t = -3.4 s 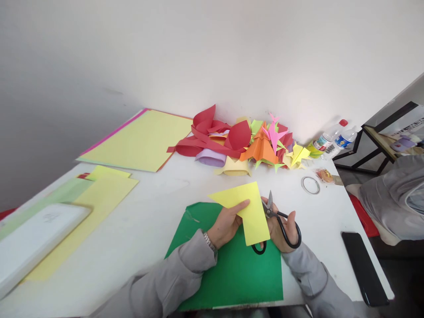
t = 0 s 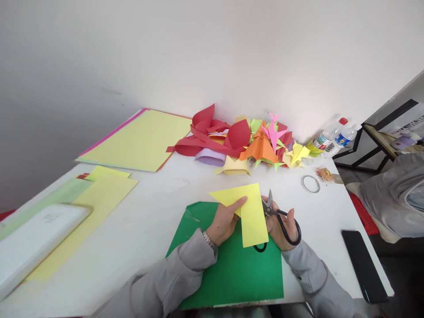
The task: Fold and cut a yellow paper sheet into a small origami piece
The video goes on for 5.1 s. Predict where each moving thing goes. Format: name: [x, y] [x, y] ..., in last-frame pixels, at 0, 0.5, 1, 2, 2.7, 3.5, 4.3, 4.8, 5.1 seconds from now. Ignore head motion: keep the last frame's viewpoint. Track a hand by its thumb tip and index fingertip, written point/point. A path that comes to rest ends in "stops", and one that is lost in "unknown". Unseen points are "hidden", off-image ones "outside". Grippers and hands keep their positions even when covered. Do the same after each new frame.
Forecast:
yellow paper sheet: [248, 203] [251, 207] stops
left hand: [246, 197]/[244, 188] [251, 201]/[250, 191] stops

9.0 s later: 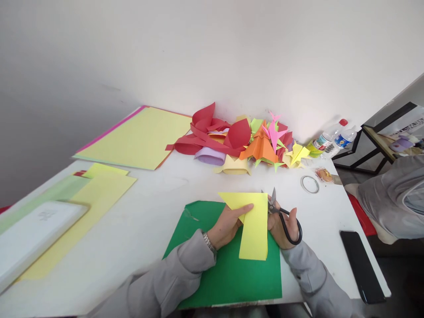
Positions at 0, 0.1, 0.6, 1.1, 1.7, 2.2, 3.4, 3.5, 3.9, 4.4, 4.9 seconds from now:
yellow paper sheet: [252, 213] [252, 213] [250, 212] [251, 211] [249, 210] [250, 211] [250, 213] [249, 214] [244, 206] [246, 202] [246, 198]
black-handled scissors: [277, 216] [277, 216] [277, 215] [277, 216] [277, 215] [277, 215] [276, 217] [276, 217] [284, 210] [294, 200] [301, 193]
left hand: [255, 205]/[255, 196] [254, 205]/[254, 196] [253, 203]/[255, 197] [253, 204]/[255, 197] [245, 196]/[247, 193] [249, 199]/[249, 193] [251, 202]/[250, 194] [251, 202]/[250, 197] [243, 195]/[240, 186] [242, 192]/[239, 185] [243, 194]/[240, 182]
right hand: [295, 207]/[266, 197] [295, 207]/[267, 198] [297, 207]/[265, 194] [296, 207]/[265, 193] [297, 207]/[265, 194] [296, 206]/[264, 195] [295, 210]/[263, 198] [295, 210]/[265, 197] [308, 203]/[280, 187] [287, 197]/[291, 192] [299, 194]/[306, 187]

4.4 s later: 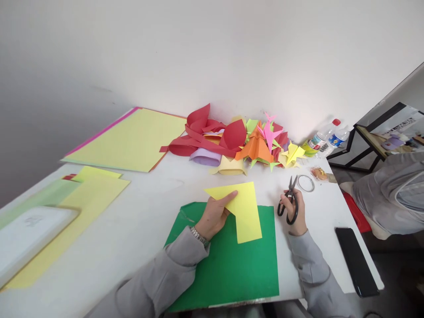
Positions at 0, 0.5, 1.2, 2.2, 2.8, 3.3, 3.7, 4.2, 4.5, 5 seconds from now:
yellow paper sheet: [242, 201] [242, 198] [252, 208] [263, 201] [261, 205] [259, 213] [256, 212] [254, 213] [253, 210] [259, 214]
black-handled scissors: [290, 199] [297, 192] [301, 193] stops
yellow rectangular paper offcut: hidden hidden [258, 232] hidden [99, 198] stops
left hand: [238, 192]/[236, 185] [239, 194]/[236, 182] [255, 212]/[255, 204] unknown
right hand: [283, 196]/[287, 191] [295, 193]/[302, 186] [263, 204]/[260, 205] [279, 194]/[274, 200] [276, 197]/[271, 200] [273, 206]/[264, 193] [280, 211]/[262, 195] [270, 219]/[259, 196] [261, 217]/[259, 198] [273, 206]/[272, 202]

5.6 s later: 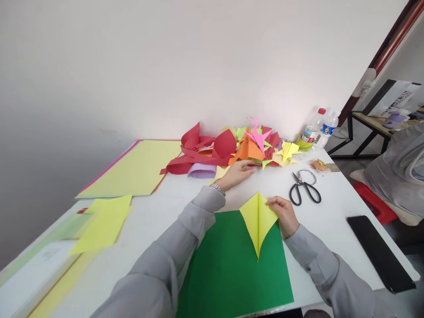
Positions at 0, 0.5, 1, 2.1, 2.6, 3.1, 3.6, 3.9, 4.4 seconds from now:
yellow paper sheet: [258, 220] [258, 221] [265, 219] [250, 224] [247, 224] [244, 218] [249, 208] [252, 207] [245, 210]
orange origami plane: [249, 150] [252, 141] stops
left hand: [257, 171]/[258, 164] [259, 172]/[261, 165] [266, 196]/[262, 186] [241, 208]/[248, 206] [239, 207]/[243, 205] [236, 202]/[239, 199] [228, 199]/[227, 180] [236, 219]/[237, 203] [237, 215]/[238, 210]
right hand: [269, 207]/[268, 206] [268, 208]/[267, 207] [271, 205]/[270, 204] [269, 201]/[272, 198] [272, 198]/[273, 194] [259, 222]/[252, 212] [263, 214]/[262, 206] [265, 213]/[265, 204] [260, 220]/[257, 213]

